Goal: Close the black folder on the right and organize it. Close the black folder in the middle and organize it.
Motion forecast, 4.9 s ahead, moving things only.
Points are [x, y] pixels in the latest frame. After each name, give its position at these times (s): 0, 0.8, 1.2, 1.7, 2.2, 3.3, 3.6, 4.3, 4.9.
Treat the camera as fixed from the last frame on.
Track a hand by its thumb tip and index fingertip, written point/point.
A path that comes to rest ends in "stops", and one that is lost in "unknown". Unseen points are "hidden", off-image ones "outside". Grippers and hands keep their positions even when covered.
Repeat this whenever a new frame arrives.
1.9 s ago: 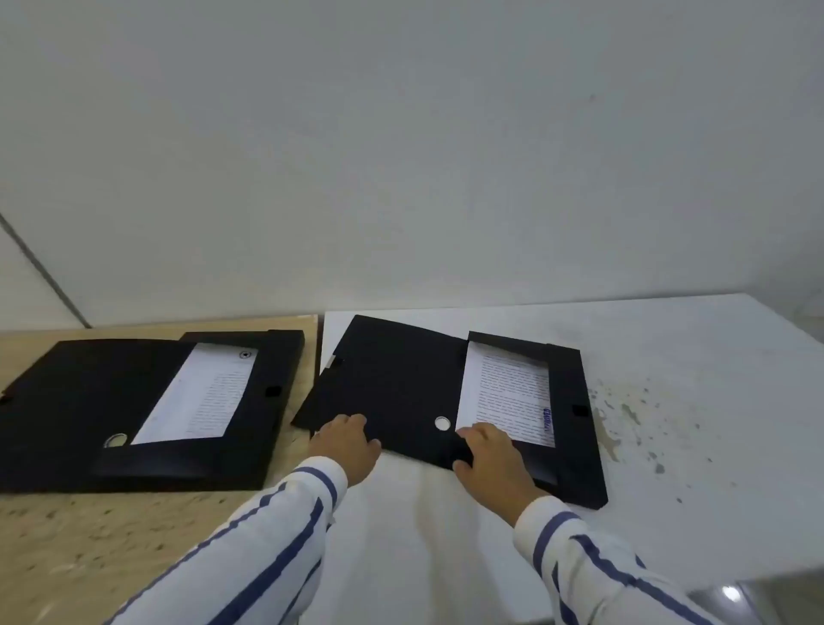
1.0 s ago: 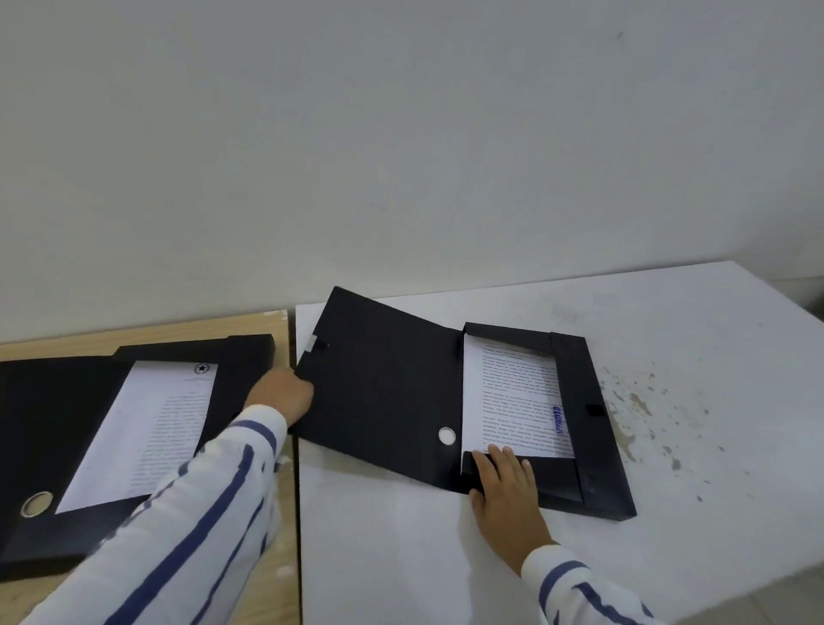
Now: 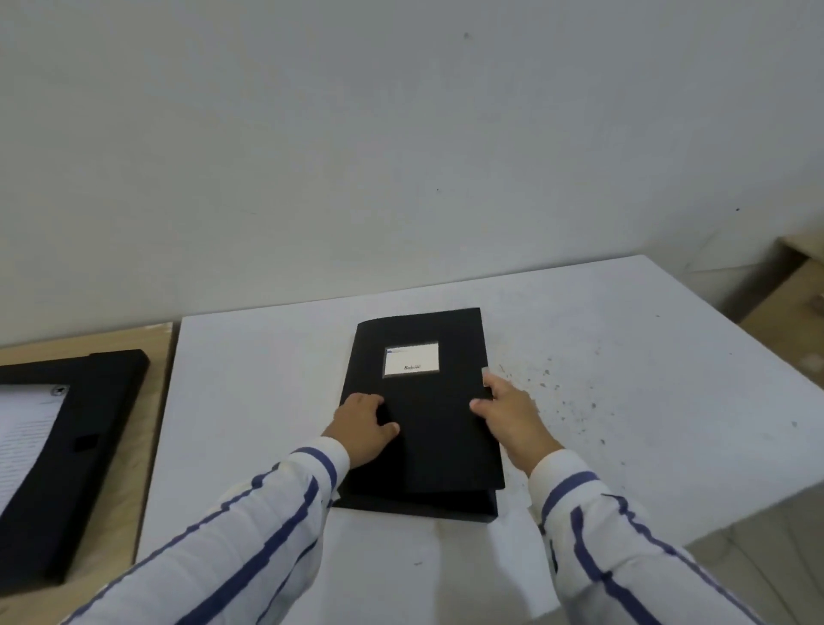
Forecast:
black box folder with white label: [421, 412] [398, 392] [370, 355] [368, 354] [373, 349] stops
black box folder with white label: [51, 457] [51, 457] [51, 457] [51, 457] [51, 457] [51, 457] [3, 471] [42, 456] [51, 465]
left hand: [399, 423]/[381, 397] [370, 412]/[336, 387] [344, 368]/[312, 352] [340, 367]/[308, 351] [288, 410]/[255, 393] outside outside outside outside
right hand: [472, 397]/[477, 371] [444, 402]/[450, 373] [414, 357]/[417, 334] [401, 354]/[410, 331] [316, 418]/[311, 385] outside outside outside [25, 498]/[82, 448]

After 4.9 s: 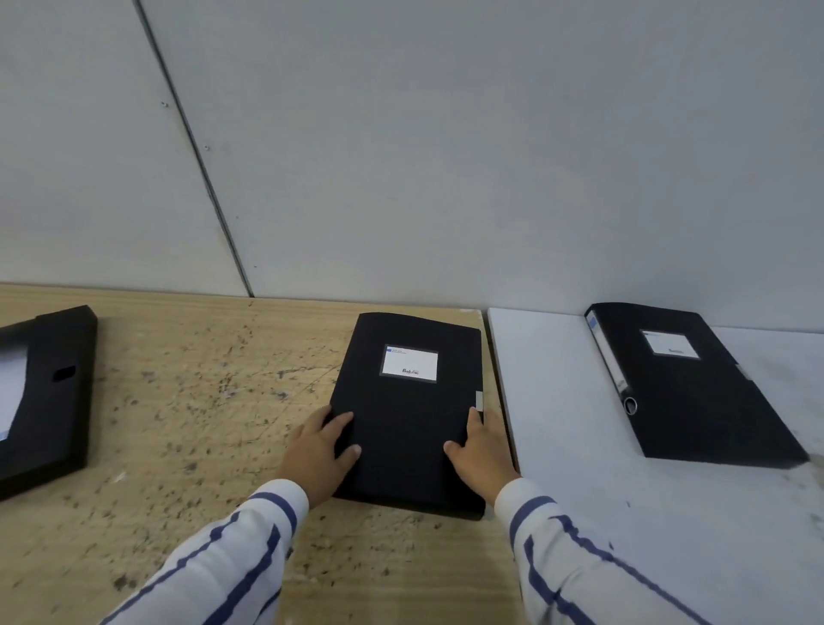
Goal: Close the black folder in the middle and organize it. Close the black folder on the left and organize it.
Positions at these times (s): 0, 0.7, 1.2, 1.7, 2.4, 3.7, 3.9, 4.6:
black box folder with white label: [408, 410] [482, 393] [530, 380] [533, 381] [544, 370] stops
black box folder with white label: [41, 397] [41, 397] [41, 397] [41, 397] [41, 397] [41, 397] outside [76, 404]
left hand: [359, 443]/[349, 409] [457, 415]/[425, 379] [523, 399]/[489, 368] [530, 400]/[492, 367] [456, 401]/[418, 372] outside outside outside
right hand: [443, 437]/[464, 407] [546, 417]/[552, 385] [603, 393]/[604, 370] [599, 394]/[607, 371] [495, 393]/[488, 364] outside outside outside

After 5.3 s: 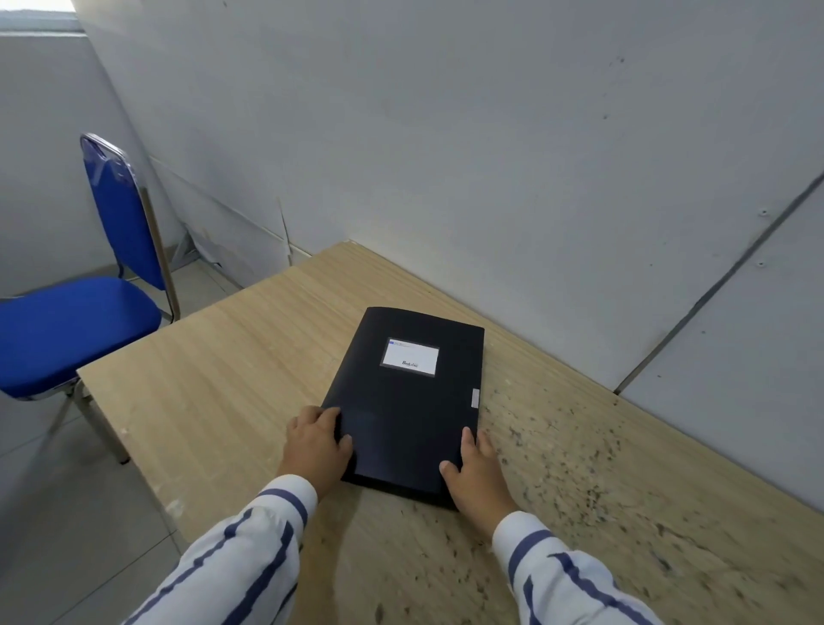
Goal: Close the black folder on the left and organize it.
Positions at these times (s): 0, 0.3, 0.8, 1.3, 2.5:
black box folder with white label: [404, 402] [404, 404] [512, 446] [697, 551] [738, 580]
left hand: [346, 434]/[335, 409] [350, 433]/[332, 425] [477, 488]/[460, 465] [713, 614]/[675, 572] outside/[743, 611]
right hand: [443, 454]/[469, 421] [450, 464]/[478, 426] [597, 564]/[626, 519] outside outside

